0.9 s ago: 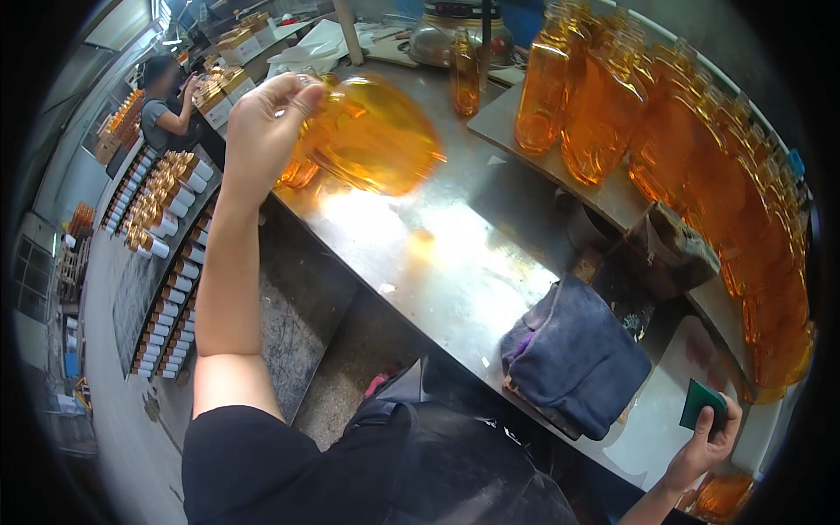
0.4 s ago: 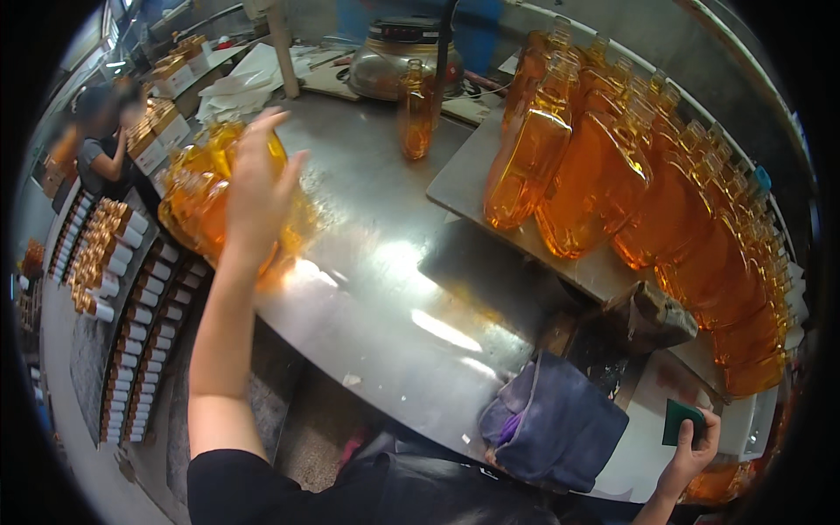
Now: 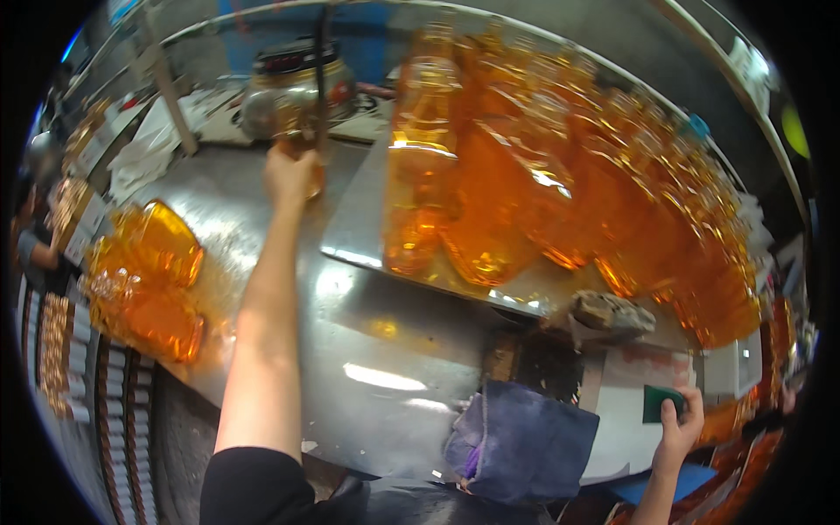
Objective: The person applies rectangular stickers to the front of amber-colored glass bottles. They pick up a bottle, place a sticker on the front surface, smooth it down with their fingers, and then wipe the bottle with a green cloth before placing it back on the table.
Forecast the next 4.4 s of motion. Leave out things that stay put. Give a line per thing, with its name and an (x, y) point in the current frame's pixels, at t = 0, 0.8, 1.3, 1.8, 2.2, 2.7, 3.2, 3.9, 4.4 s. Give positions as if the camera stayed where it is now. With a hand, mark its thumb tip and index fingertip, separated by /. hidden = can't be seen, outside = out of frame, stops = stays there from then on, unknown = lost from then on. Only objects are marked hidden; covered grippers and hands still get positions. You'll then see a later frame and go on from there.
amber glass bottle: (299, 142) (459, 380) (562, 398) (562, 390) (566, 395) (569, 397) (582, 400) (566, 398) (576, 401)
green wiping pad: (661, 404) (610, 401) (618, 446) (624, 505) (626, 495) (629, 479) (633, 456) (624, 463) (630, 455)
pink sticker with gold lettering: hidden (623, 341) (610, 449) (629, 461) (592, 412) (588, 398) (589, 398) (587, 399) (594, 399)
left hand: (311, 150)/(281, 142) (392, 310)/(420, 288) (549, 351)/(533, 299) (505, 453)/(559, 395) (535, 479)/(564, 385) (549, 421)/(587, 345) (558, 411)/(564, 319) (562, 431)/(590, 353) (570, 430)/(580, 343)
right hand: (664, 403)/(672, 394) (615, 370)/(623, 368) (580, 485)/(607, 454) (629, 464)/(624, 460) (598, 436)/(603, 413) (578, 438)/(604, 360) (592, 448)/(625, 360) (578, 444)/(607, 362) (592, 439)/(619, 359)

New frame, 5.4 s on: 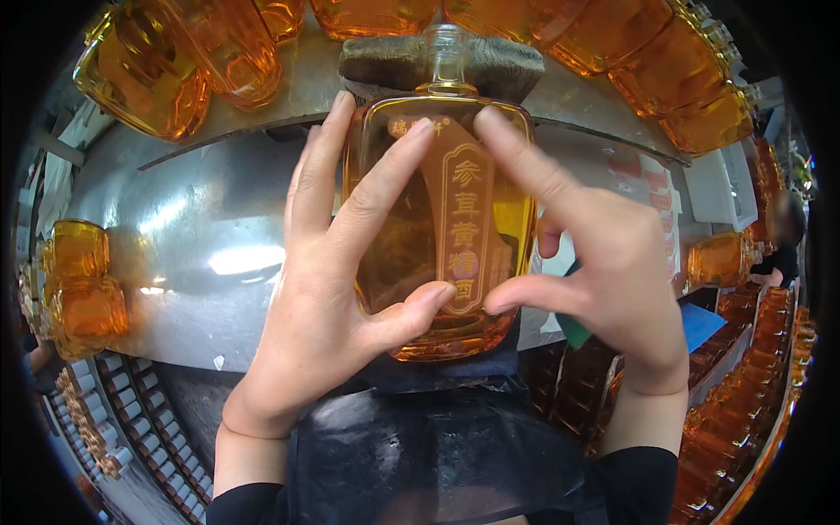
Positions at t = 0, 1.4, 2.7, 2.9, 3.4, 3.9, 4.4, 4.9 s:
amber glass bottle: (441, 223) (446, 238) (413, 209) (405, 209) (113, 227) (111, 258) (105, 266) (105, 254)
green wiping pad: (574, 323) (436, 82) (443, 456) (590, 324) (645, 288) (648, 240) (637, 214) (622, 298)
pink sticker with gold lettering: (462, 217) (472, 223) (403, 201) hidden hidden hidden hidden hidden
left hand: (455, 292)/(406, 135) (292, 277)/(299, 143) (369, 56)/(370, 21) (385, 23)/(369, 29) (38, 228)/(37, 214) (104, 191)/(98, 184) (62, 246)/(48, 239) (69, 266)/(54, 250)
right hand: (494, 307)/(498, 134) (499, 134)/(483, 107) (469, 445)/(476, 433) (602, 318)/(597, 304) (669, 264)/(663, 258) (663, 214)/(657, 207) (647, 181)/(641, 175) (629, 246)/(620, 232)

